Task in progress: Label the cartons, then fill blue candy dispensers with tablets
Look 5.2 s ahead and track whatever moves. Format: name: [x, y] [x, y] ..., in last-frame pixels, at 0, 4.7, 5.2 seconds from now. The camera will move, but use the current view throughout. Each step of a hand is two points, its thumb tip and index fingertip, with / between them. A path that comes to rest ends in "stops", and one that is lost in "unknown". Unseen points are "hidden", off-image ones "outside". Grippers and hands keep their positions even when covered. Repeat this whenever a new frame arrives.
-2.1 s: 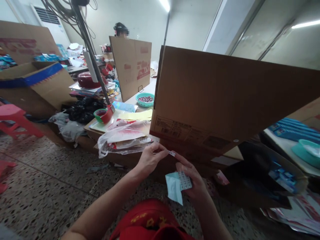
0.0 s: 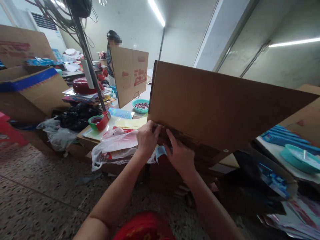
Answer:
large open cardboard carton: [210, 110] [201, 116] [218, 113]
light blue label backing strip: [161, 152] [203, 197] [217, 175]
left hand: [160, 125]/[157, 128] [172, 108]/[171, 109] [171, 125]/[166, 118]
right hand: [166, 144]/[167, 130] [206, 191]/[210, 162] [234, 167]/[238, 158]

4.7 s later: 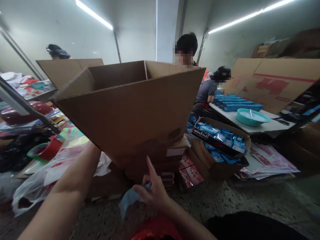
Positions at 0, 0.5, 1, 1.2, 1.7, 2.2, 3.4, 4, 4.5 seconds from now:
large open cardboard carton: [138, 113] [125, 111] [121, 111] stops
light blue label backing strip: [133, 197] [152, 167] [109, 204] [97, 208] [83, 215] [91, 202] [95, 196] [92, 171] [95, 169]
small white number label: hidden hidden hidden hidden hidden hidden [98, 167] [93, 147] [101, 143]
left hand: [103, 115]/[107, 116] [91, 135]/[93, 129] [102, 199]/[115, 178] [91, 198]/[98, 187] [82, 201]/[83, 203] [88, 205]/[93, 203] [88, 169]/[92, 164] [89, 147]/[89, 152] [95, 143]/[95, 146]
right hand: [135, 189]/[148, 156] [159, 155]/[169, 143] [119, 187]/[125, 184] [106, 192]/[113, 189] [85, 207]/[93, 212] [93, 201]/[96, 205] [99, 178]/[104, 168] [101, 167]/[104, 149] [104, 157]/[104, 144]

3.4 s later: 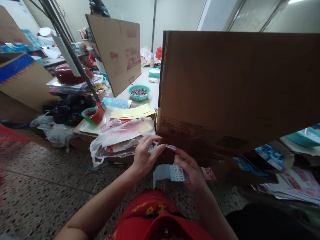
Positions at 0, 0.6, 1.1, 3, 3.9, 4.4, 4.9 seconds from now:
large open cardboard carton: [227, 90] [227, 90] [227, 90] [224, 96] [219, 91] [218, 92] [224, 93]
light blue label backing strip: [171, 173] [164, 148] [166, 147] hidden hidden [293, 104] [281, 168]
small white number label: [170, 147] [171, 125] [173, 123] hidden [174, 120] [174, 120] hidden
left hand: [163, 145]/[163, 141] [168, 125]/[167, 129] [173, 122]/[171, 125] [167, 115]/[161, 119] [165, 114]/[159, 103] [168, 119]/[166, 108] [154, 105]/[142, 94]
right hand: [176, 158]/[170, 147] [172, 147]/[177, 130] [173, 138]/[176, 124] unknown

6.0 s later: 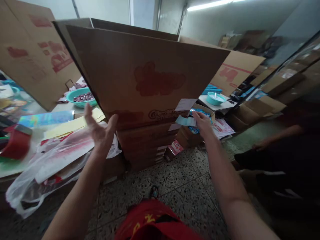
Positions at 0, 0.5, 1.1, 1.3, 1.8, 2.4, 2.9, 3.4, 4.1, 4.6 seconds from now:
light blue label backing strip: [186, 121] [197, 158] [216, 148] [217, 146] [216, 146] [220, 162] [221, 164] [205, 173] [206, 161] [188, 164]
small white number label: hidden hidden hidden hidden hidden hidden [218, 156] [198, 164] [191, 162] [181, 160]
left hand: [114, 123]/[91, 112] [199, 149]/[194, 150] [215, 143]/[212, 144] [214, 141]/[213, 141] [216, 148]/[215, 151] [219, 150]/[217, 152] [216, 154]/[212, 154] [193, 163]/[194, 165] [191, 163]/[191, 164] [181, 161]/[181, 161]
right hand: [190, 113]/[189, 115] [201, 143]/[197, 149] [219, 144]/[215, 149] [220, 142]/[217, 147] [221, 148]/[218, 149] [224, 157]/[219, 155] [224, 156]/[219, 158] [205, 164]/[202, 163] [201, 157]/[198, 157] [184, 160]/[182, 159]

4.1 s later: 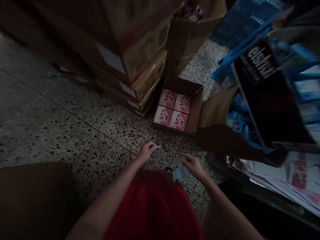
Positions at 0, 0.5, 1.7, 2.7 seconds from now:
light blue label backing strip: [181, 173] [166, 147] [158, 139] [158, 135]
small white number label: [158, 147] [163, 136] [157, 132] [158, 129]
left hand: [155, 146]/[155, 148] [162, 136]/[162, 137] [156, 131]/[157, 131] [157, 128]/[156, 128]
right hand: [181, 159]/[178, 155] [166, 140]/[166, 137] [159, 133]/[159, 133] [159, 129]/[158, 129]

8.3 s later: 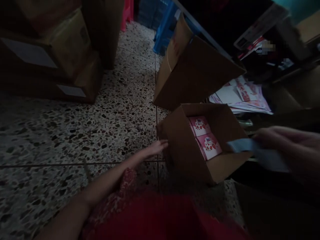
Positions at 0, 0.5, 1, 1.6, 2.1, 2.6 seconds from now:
light blue label backing strip: [258, 152] [146, 149] [144, 149] [138, 165] [145, 152] [155, 149]
small white number label: hidden hidden hidden hidden [148, 139] [160, 131]
left hand: [171, 144]/[170, 139] [145, 144]/[143, 147] [140, 139]/[141, 140] [134, 140]/[135, 141] [144, 137]/[145, 137] [160, 130]/[160, 130]
right hand: [256, 132]/[256, 141] [156, 135]/[153, 144] [144, 143]/[146, 146] [142, 149]/[142, 144] [151, 142]/[150, 140] [160, 142]/[162, 137]

